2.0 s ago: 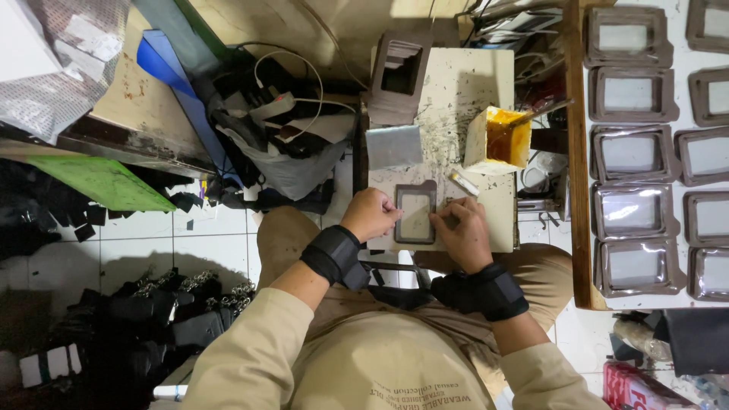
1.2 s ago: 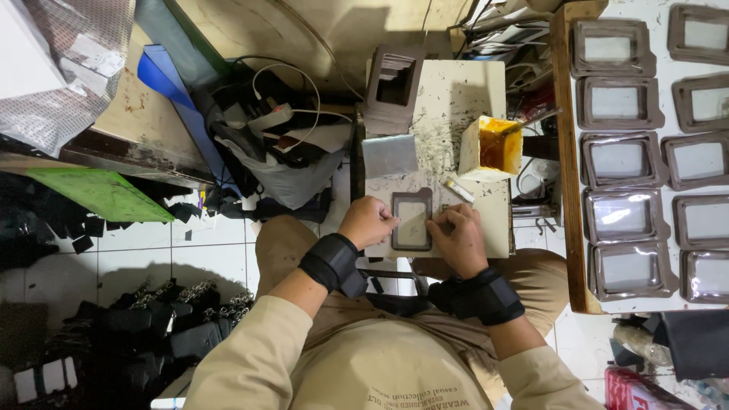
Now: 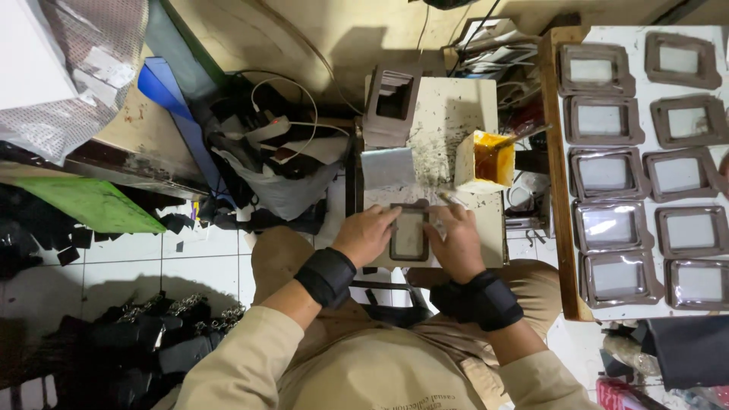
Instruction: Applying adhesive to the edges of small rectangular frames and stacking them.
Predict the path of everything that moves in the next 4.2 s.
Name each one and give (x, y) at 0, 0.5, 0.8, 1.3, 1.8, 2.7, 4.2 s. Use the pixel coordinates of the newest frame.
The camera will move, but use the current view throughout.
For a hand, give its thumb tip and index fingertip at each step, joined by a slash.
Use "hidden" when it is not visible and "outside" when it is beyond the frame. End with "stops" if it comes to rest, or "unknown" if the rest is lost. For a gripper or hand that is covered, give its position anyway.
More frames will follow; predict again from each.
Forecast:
left hand: (390, 227)/(401, 208) (392, 221)/(399, 213) (398, 216)/(396, 220) (396, 228)/(397, 216) (394, 253)/(399, 210) (397, 250)/(399, 208) (393, 245)/(399, 210)
right hand: (428, 228)/(429, 209) (416, 233)/(404, 212) (427, 233)/(417, 215) (429, 230)/(428, 215) (427, 252)/(436, 199) (414, 252)/(441, 193) (410, 256)/(431, 200)

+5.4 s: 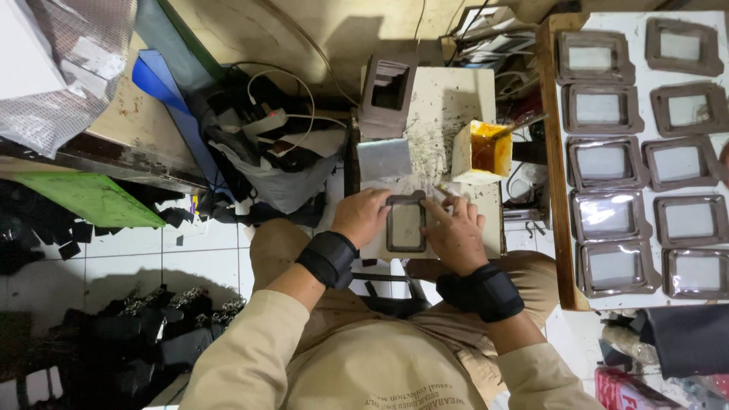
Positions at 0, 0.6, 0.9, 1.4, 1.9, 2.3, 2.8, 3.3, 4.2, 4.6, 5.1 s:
brown rectangular frame: (406, 223) (409, 219) (414, 214) (434, 212) (441, 218) (508, 208) (677, 188) outside (630, 271) (632, 271) (625, 267)
clear plastic sheet: (406, 224) (409, 220) (414, 215) (434, 214) (441, 219) (507, 211) (674, 189) outside (626, 271) (629, 271) (624, 267)
left hand: (389, 206)/(392, 193) (393, 211)/(392, 191) (392, 200)/(392, 178) (409, 231)/(406, 190) (409, 237)/(417, 194) (399, 233)/(404, 205) (392, 238)/(393, 203) (392, 240)/(399, 201) (395, 238)/(399, 195) (396, 238)/(399, 195) (380, 193)/(383, 190)
right hand: (425, 233)/(426, 203) (424, 221)/(441, 186) (428, 218)/(433, 200) (456, 214)/(456, 202) (461, 216)/(468, 211) (514, 213)/(520, 219) (705, 204)/(714, 199) outside (648, 287)/(656, 290) (657, 284)/(649, 294) (517, 222)/(512, 223)

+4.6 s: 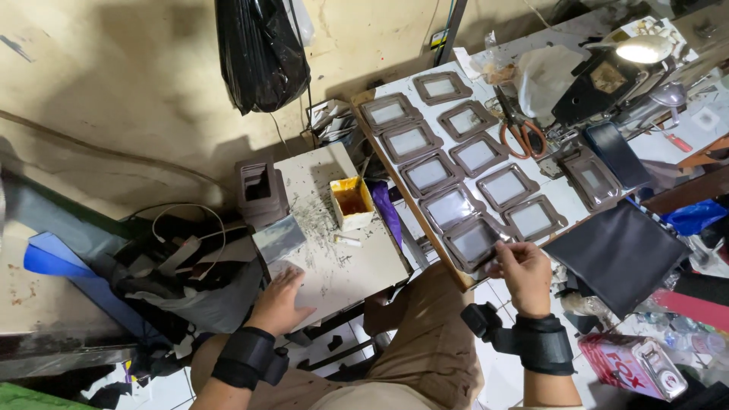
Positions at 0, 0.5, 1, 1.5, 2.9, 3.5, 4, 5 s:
brown rectangular frame: (257, 182) (257, 182) (257, 182) (256, 190) (309, 279) stops
small white glue applicator: (347, 240) (347, 240) (347, 240) (348, 246) (374, 231) (361, 202) (357, 201) (348, 224)
left hand: (315, 307)/(303, 270) (284, 276)/(287, 272) (258, 260)/(253, 250) (251, 220)/(245, 201) (317, 296)/(314, 295) (300, 284)/(294, 264) (294, 283)/(293, 263) (292, 278)/(292, 259)
right hand: (500, 242)/(501, 252) (391, 246)/(389, 249) (356, 265)/(353, 253) (358, 269)/(350, 263) (369, 241)/(363, 234) (360, 201)/(357, 192) (357, 200)/(357, 193) (346, 219)/(339, 212)

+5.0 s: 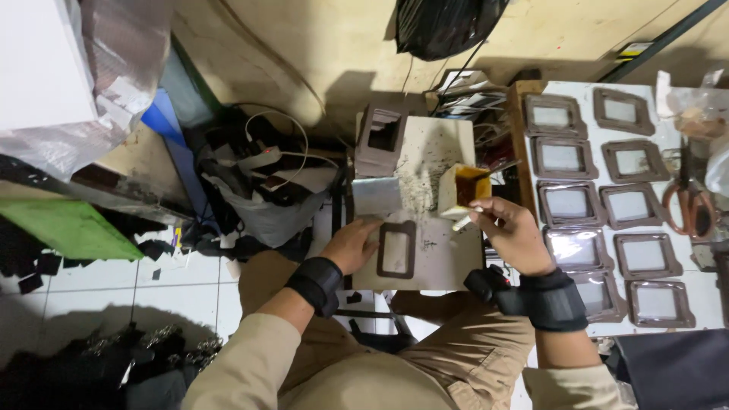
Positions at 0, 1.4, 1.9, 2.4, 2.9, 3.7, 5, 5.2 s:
small white glue applicator: (466, 220) (393, 228) (393, 236) (395, 234) (389, 250) hidden (475, 194) (471, 207)
left hand: (376, 241)/(383, 221) (379, 238)/(384, 217) (378, 241)/(383, 221) (378, 245)/(383, 222) (377, 247)/(382, 220) (378, 248)/(382, 219) (374, 281)/(371, 236) (372, 268)/(369, 233)
right hand: (470, 215)/(466, 205) (398, 228)/(397, 219) (397, 237)/(397, 229) (397, 238)/(396, 229) (393, 254)/(393, 245) (394, 267)/(390, 268) (483, 194)/(482, 186) (477, 203)/(473, 194)

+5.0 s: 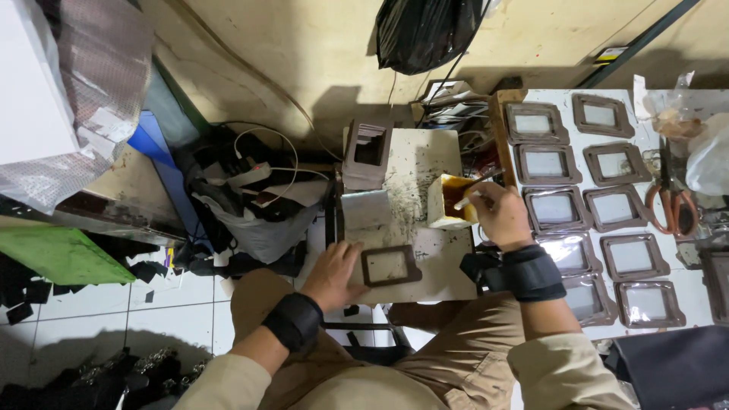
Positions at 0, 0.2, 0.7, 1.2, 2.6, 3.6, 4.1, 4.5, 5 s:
brown rectangular frame: (390, 265) (390, 265) (387, 256) (386, 258) (389, 256) (380, 277) (383, 266) stops
small white glue applicator: (464, 202) (459, 215) (382, 240) (377, 240) (375, 265) (461, 199) (462, 201) (460, 213) (382, 237)
left hand: (368, 292)/(363, 247) (365, 279)/(361, 245) (365, 271)/(364, 237) (368, 268)/(367, 237) (365, 274)/(367, 239) (358, 252)/(359, 252) (366, 271)/(356, 248) (367, 260)/(364, 232) (371, 256)/(372, 229)
right hand: (471, 201)/(470, 193) (465, 210)/(460, 202) (388, 239)/(387, 230) (381, 241)/(381, 232) (382, 269)/(375, 263) (463, 203)/(464, 193) (466, 202)/(465, 192) (468, 209)/(461, 200) (386, 237)/(385, 230)

